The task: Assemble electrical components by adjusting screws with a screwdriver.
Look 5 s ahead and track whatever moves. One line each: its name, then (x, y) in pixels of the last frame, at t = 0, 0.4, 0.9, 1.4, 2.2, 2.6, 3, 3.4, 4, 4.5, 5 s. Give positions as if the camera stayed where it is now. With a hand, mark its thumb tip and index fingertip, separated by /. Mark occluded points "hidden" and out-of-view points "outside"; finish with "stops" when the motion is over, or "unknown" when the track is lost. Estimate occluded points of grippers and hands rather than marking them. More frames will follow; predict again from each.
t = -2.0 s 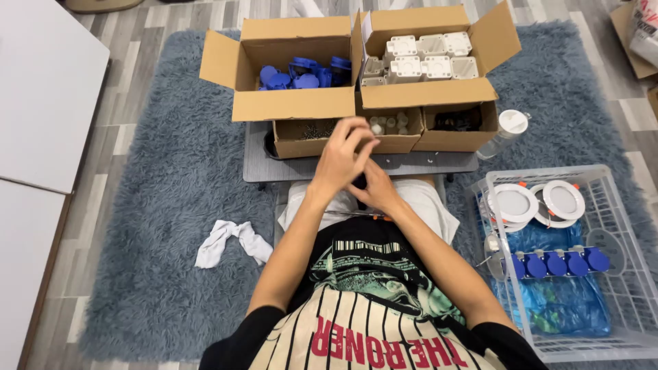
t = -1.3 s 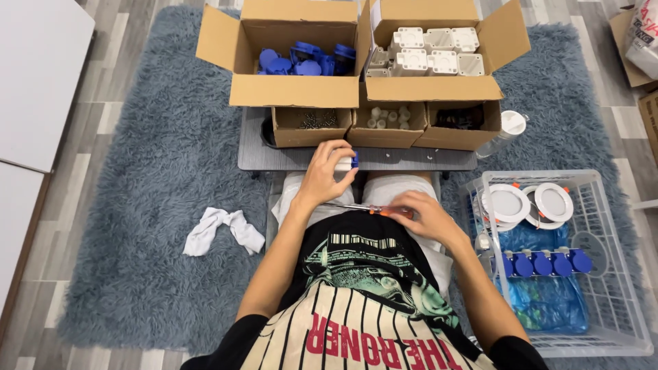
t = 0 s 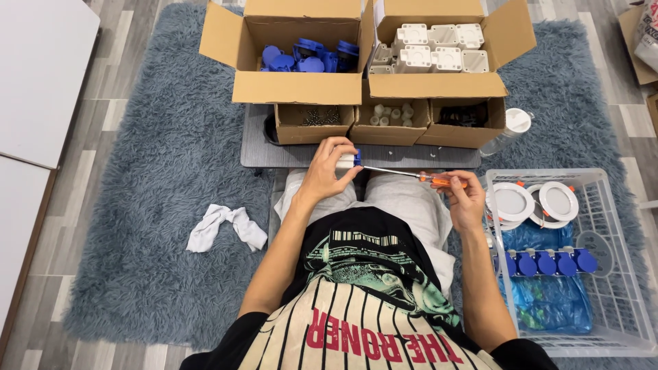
right hand: (457, 177)/(452, 172) (448, 178)/(442, 176) (433, 187)/(440, 178) (434, 184)/(434, 179) (434, 181)/(432, 173) (434, 187)/(440, 173) (436, 182)/(438, 173) (441, 178)/(436, 174) (431, 189)/(439, 175) stops

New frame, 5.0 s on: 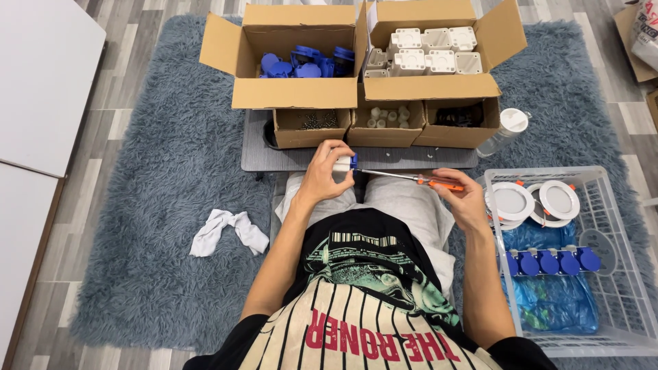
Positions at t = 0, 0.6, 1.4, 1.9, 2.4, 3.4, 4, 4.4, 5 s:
orange-handled screwdriver: (416, 179) (418, 178) (424, 175) (425, 168) (427, 171) (415, 177) stops
left hand: (350, 174)/(353, 156) (355, 170)/(353, 155) (332, 132)/(332, 131) (347, 163)/(346, 147) (343, 178)/(349, 151) (353, 171)/(349, 166) (352, 171)/(349, 166) (353, 170)/(349, 166) (353, 165)/(350, 160)
right hand: (433, 185)/(438, 172) (437, 186)/(441, 173) (450, 182)/(450, 174) (453, 177)/(455, 168) (460, 173)/(458, 168) (445, 174)/(443, 170) (444, 175)/(441, 171) (443, 173)/(438, 172) (425, 189)/(430, 178)

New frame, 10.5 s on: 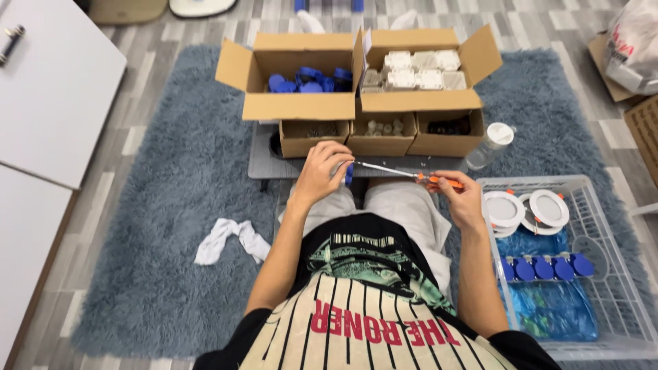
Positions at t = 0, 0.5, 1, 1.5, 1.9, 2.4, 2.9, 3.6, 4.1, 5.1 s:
orange-handled screwdriver: (414, 176) (426, 167) (419, 164) (420, 172) (415, 176) stops
left hand: (350, 162)/(353, 160) (328, 134)/(324, 136) (349, 176)/(349, 155) (352, 180)/(353, 156) (352, 171)/(351, 165) (351, 171)/(353, 166) (352, 171)/(354, 166) (352, 171)/(354, 166) (349, 174)/(354, 166) (354, 171)/(354, 164)
right hand: (440, 178)/(437, 171) (456, 173)/(451, 166) (454, 175)/(450, 163) (463, 174)/(456, 169) (453, 176)/(447, 171) (447, 175)/(441, 171) (447, 175)/(441, 171) (431, 184)/(433, 173) (431, 181)/(433, 170) (441, 182)/(441, 177)

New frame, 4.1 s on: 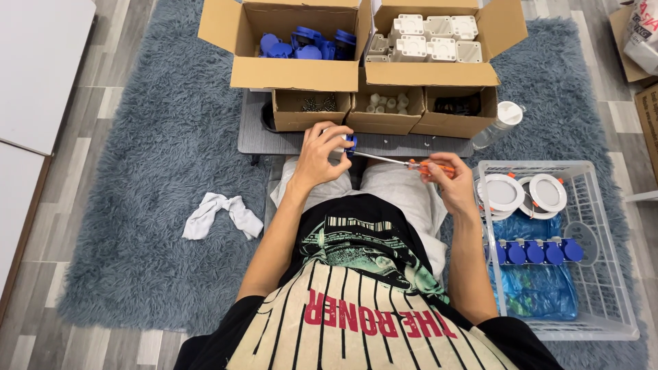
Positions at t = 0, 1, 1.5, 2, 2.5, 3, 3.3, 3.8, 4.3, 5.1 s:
left hand: (346, 155)/(351, 147) (351, 153)/(351, 145) (354, 145)/(354, 143) (333, 122)/(332, 116) (347, 159)/(347, 129) (349, 163)/(350, 148) (352, 154)/(348, 151) (352, 154)/(349, 148) (352, 154)/(351, 149) (348, 158)/(353, 152)
right hand: (430, 164)/(432, 153) (440, 166)/(440, 160) (445, 166)/(443, 160) (451, 166)/(449, 159) (452, 161)/(447, 154) (449, 160)/(443, 156) (447, 160)/(441, 155) (445, 162)/(440, 157) (440, 162)/(432, 162) (429, 169)/(430, 162)

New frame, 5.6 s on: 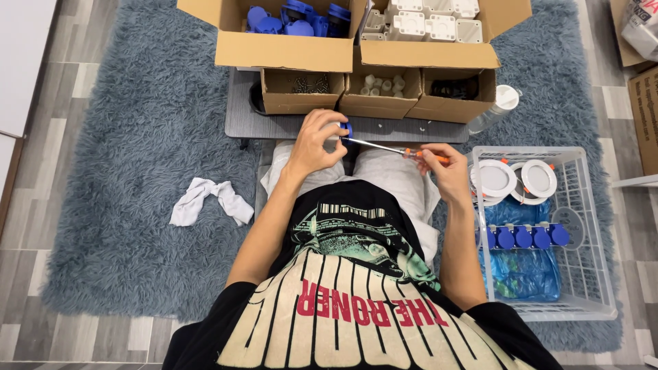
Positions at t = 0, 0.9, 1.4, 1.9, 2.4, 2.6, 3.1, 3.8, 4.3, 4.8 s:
orange-handled screwdriver: (402, 151) (407, 152) (409, 150) (385, 165) (367, 175) (367, 181) (368, 182) (378, 176) stops
blue socket with flip lid: (347, 132) (345, 129) (348, 128) (344, 128) (344, 128) (340, 133) (338, 123) (365, 169) (341, 146) (320, 141)
left hand: (340, 142)/(346, 135) (345, 139)/(346, 133) (348, 130)/(354, 128) (309, 88)/(309, 89) (338, 150)/(349, 122) (337, 149)/(347, 126) (345, 143)/(349, 117) (377, 186)/(371, 162) (355, 160)/(339, 144) (318, 143)/(311, 127)
right hand: (425, 151)/(424, 145) (423, 160)/(429, 152) (430, 158)/(433, 152) (402, 169)/(403, 161) (386, 186)/(383, 174) (383, 188)/(381, 175) (381, 185)/(380, 175) (380, 158)/(379, 153) (430, 125)/(427, 129) (424, 142)/(424, 130)

